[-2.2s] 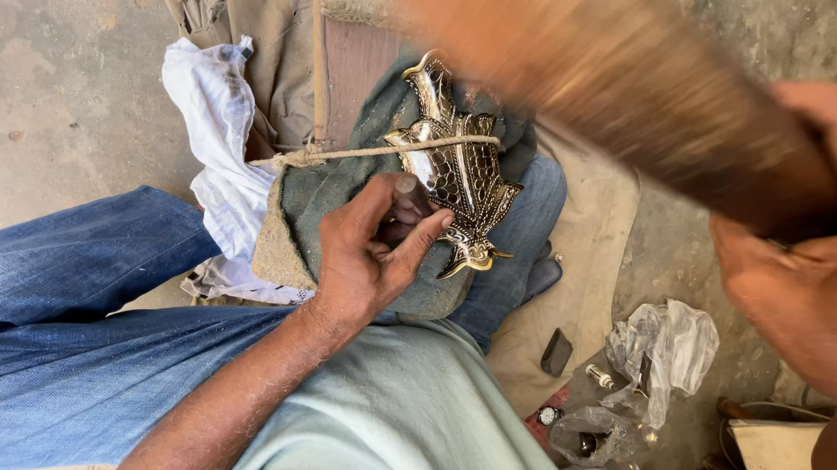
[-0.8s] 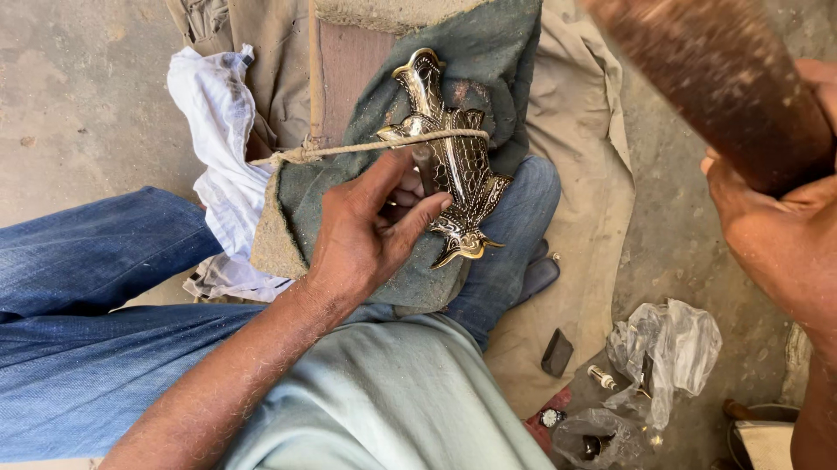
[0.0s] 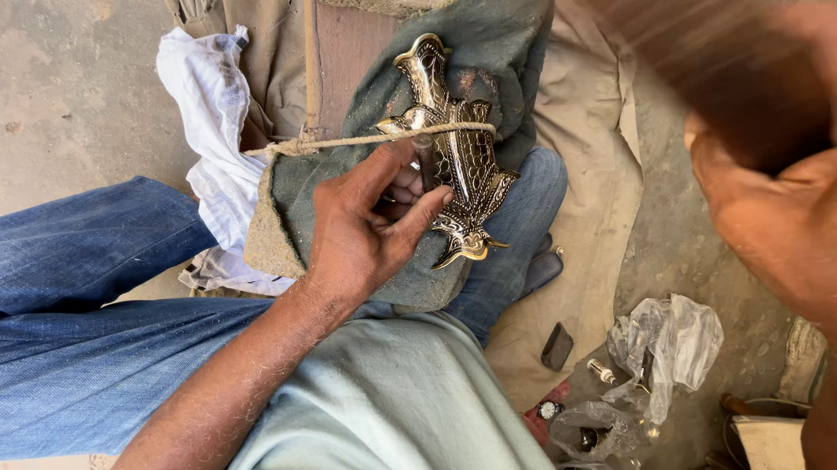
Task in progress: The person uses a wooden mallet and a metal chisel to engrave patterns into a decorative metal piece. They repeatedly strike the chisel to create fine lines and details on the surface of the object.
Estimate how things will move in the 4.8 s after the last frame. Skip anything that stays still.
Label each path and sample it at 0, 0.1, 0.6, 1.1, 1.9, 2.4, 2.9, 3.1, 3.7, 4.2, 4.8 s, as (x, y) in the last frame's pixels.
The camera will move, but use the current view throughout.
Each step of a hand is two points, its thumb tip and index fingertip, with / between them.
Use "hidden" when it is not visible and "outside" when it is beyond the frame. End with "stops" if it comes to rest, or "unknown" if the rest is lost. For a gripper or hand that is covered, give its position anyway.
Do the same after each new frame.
wooden mallet stick: (719, 65) (589, 113) (561, 183) (553, 232) (556, 173) (629, 60) (520, 115) (527, 95) (763, 86) (726, 167) (742, 176)
metal chisel: (426, 164) (427, 166) hidden hidden (405, 225) (384, 161) (382, 175) (390, 171) (450, 150) (490, 181) (485, 175)
left hand: (445, 197)/(422, 159) (447, 196)/(425, 164) (435, 218)/(419, 194) (430, 233)/(419, 203) (444, 218)/(423, 213) (416, 195)/(376, 181) (409, 184)/(378, 182) (416, 192)/(381, 192) (455, 196)/(450, 140) (465, 212)/(498, 155) (468, 211)/(497, 149)
right hand: (715, 199)/(688, 139) (709, 203)/(693, 153) (710, 224)/(717, 188) (703, 255)/(678, 186) (689, 163)/(697, 147) (698, 151)/(718, 87) (673, 144)/(631, 44) (696, 146)/(640, 40) (676, 149)/(703, 109) (633, 269)/(669, 221) (673, 264)/(690, 251)

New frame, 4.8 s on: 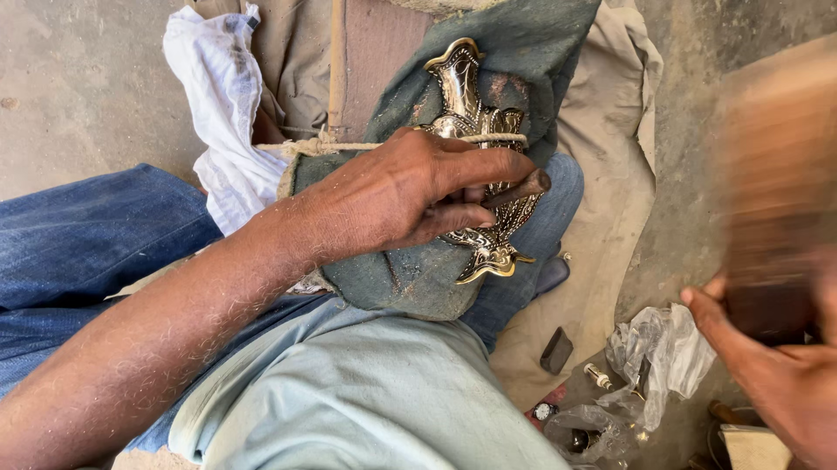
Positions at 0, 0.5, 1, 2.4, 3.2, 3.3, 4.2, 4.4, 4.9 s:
wooden mallet stick: (778, 209) (647, 257) (757, 224) (711, 236) (728, 247) (629, 257) (511, 294) stops
metal chisel: (515, 192) (513, 200) (501, 181) (519, 208) (514, 212) (513, 210) (393, 154) (429, 154) hidden
engraved brass ornament: (477, 146) (477, 146) (477, 146) (477, 146) (477, 146) (477, 146) (477, 146) (504, 189) (508, 220)
left hand: (494, 227)/(531, 167) (487, 231)/(531, 182) (481, 216)/(526, 157) (488, 237)/(534, 194) (495, 241)/(543, 202) (478, 236)/(520, 200) (400, 159)/(396, 140) (447, 156)/(446, 124) (474, 124)/(425, 92)
right hand: (693, 291)/(713, 280) (659, 308)/(684, 248) (661, 292)/(694, 272) (639, 285)/(680, 242) (630, 290)/(672, 239) (622, 297)/(647, 259) (508, 304)/(532, 279) (495, 272)/(509, 250) (508, 314)/(518, 299)

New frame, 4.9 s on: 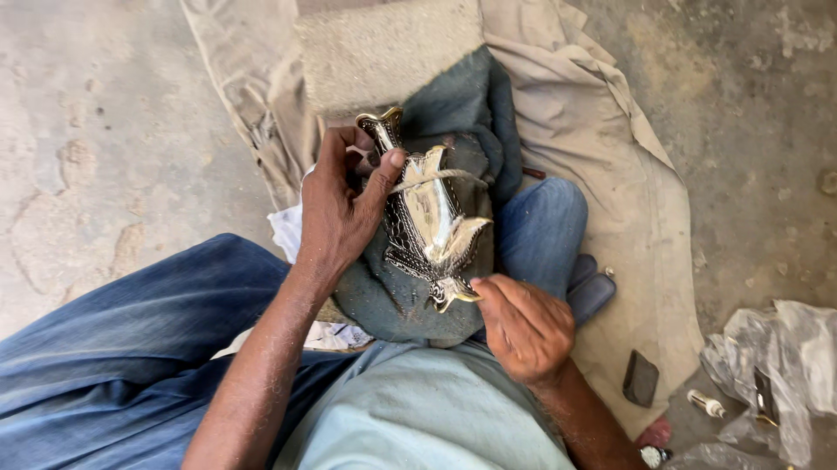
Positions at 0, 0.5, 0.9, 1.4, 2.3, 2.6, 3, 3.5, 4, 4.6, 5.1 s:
wooden mallet stick: (499, 283) (499, 283) (499, 283) (491, 264) (585, 286) (612, 230) (618, 174) (623, 168) (558, 189) (563, 188) (595, 169)
engraved brass ornament: (426, 211) (448, 214) (423, 205) (447, 120) stops
left hand: (395, 158)/(366, 151) (419, 166)/(398, 146) (381, 179)/(372, 161) (366, 197)/(376, 169) (489, 193)/(503, 156) (486, 196)/(497, 155) (492, 193)/(502, 151) (496, 186)/(509, 142) (484, 193)/(498, 150) (491, 190)/(502, 147) (484, 192)/(499, 149)
right hand: (485, 295)/(484, 278) (423, 307)/(420, 292) (506, 285)/(502, 273) (492, 251)/(488, 233) (547, 296)/(570, 274) (536, 274)/(554, 255) (578, 227)/(591, 207) (591, 226)/(589, 195) (582, 232)/(575, 198) (582, 229)/(581, 198) (584, 230)/(584, 196)

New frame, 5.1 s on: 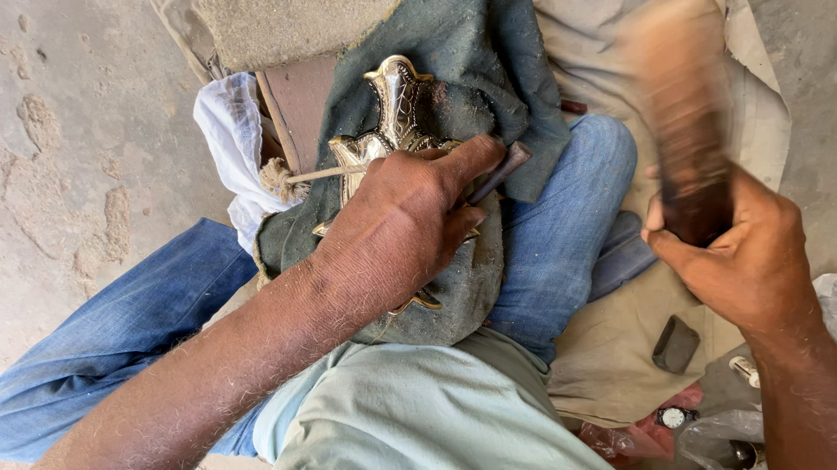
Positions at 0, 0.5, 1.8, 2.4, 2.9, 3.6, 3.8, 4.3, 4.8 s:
wooden mallet stick: (687, 137) (622, 187) (623, 208) (691, 229) (741, 226) (693, 227) (715, 226) (721, 223) (616, 235)
metal chisel: (496, 178) (497, 181) (489, 192) (532, 196) (535, 209) (526, 217) (527, 219) (526, 212) (519, 212)
left hand: (480, 218)/(502, 155) (475, 225)/(495, 164) (475, 226)/(498, 172) (504, 227)/(545, 172) (506, 231)/(550, 181) (500, 238)/(550, 191) (493, 245)/(546, 199) (498, 241)/(550, 188) (492, 247)/(534, 192)
right hand: (650, 234)/(658, 183) (648, 245)/(650, 202) (648, 266)/(662, 225) (590, 301)/(619, 271) (618, 289)/(640, 256) (610, 286)/(626, 252) (611, 290)/(628, 256) (619, 285)/(633, 250) (615, 280)/(629, 246)

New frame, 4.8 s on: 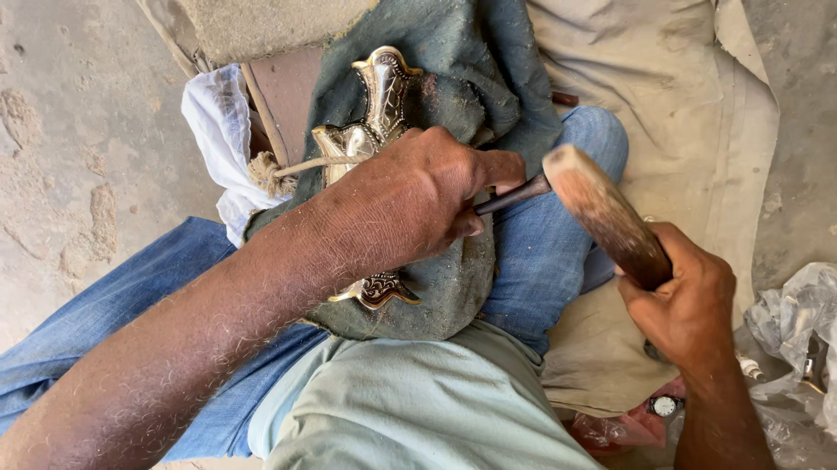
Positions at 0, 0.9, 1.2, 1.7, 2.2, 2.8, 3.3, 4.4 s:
wooden mallet stick: (611, 219) (636, 206) (643, 198) (685, 196) (708, 195) (611, 217) (635, 224) (731, 218)
metal chisel: (510, 197) (508, 197) (506, 198) (506, 197) (508, 197) (506, 202) (506, 210) (473, 186)
left hand: (483, 233)/(524, 176) (483, 234)/(533, 177) (483, 237)/(531, 176) (481, 232)/(530, 177) (479, 232)/(524, 177) (480, 236)/(526, 173) (484, 247)/(539, 184) (459, 219)/(478, 172)
right hand: (610, 264)/(624, 231) (623, 264)/(635, 225) (623, 264)/(634, 223) (616, 263)/(633, 233) (616, 271)/(629, 230) (613, 276)/(623, 237) (609, 286)/(628, 246) (610, 295)/(666, 229)

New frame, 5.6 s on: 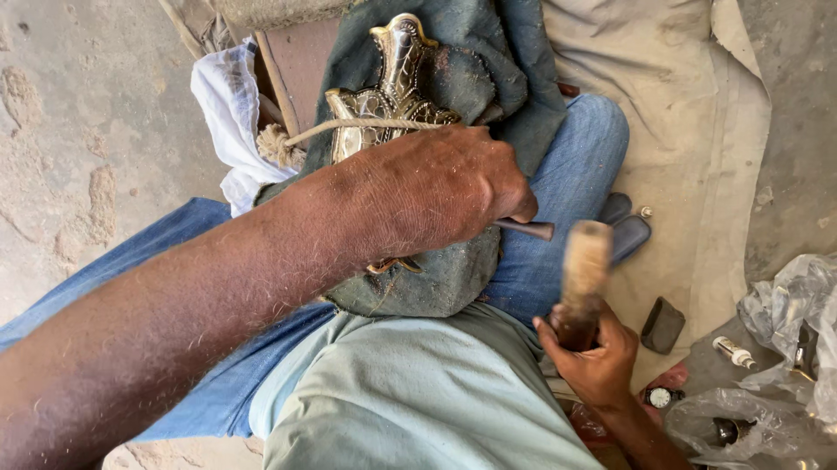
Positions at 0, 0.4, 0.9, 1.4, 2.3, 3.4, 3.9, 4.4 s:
wooden mallet stick: (583, 287) (634, 273) (696, 183) (665, 172) (631, 195) (621, 175) (687, 180) (589, 224)
metal chisel: (521, 227) (539, 176) (483, 172) (492, 172) (492, 179) (476, 176) (482, 189) (493, 204)
left hand: (491, 203)/(520, 215) (507, 187)/(547, 168) (475, 195)/(496, 151) (477, 198)/(505, 147) (481, 201)/(507, 164) (462, 202)/(479, 149) (461, 212)/(492, 169) (453, 217)/(492, 184)
right hand: (545, 327)/(565, 319) (552, 309)/(567, 298) (619, 243)/(648, 230) (640, 230)/(665, 204) (627, 242)/(646, 217) (634, 221)/(665, 194) (620, 242)/(647, 216) (607, 253)/(629, 232)

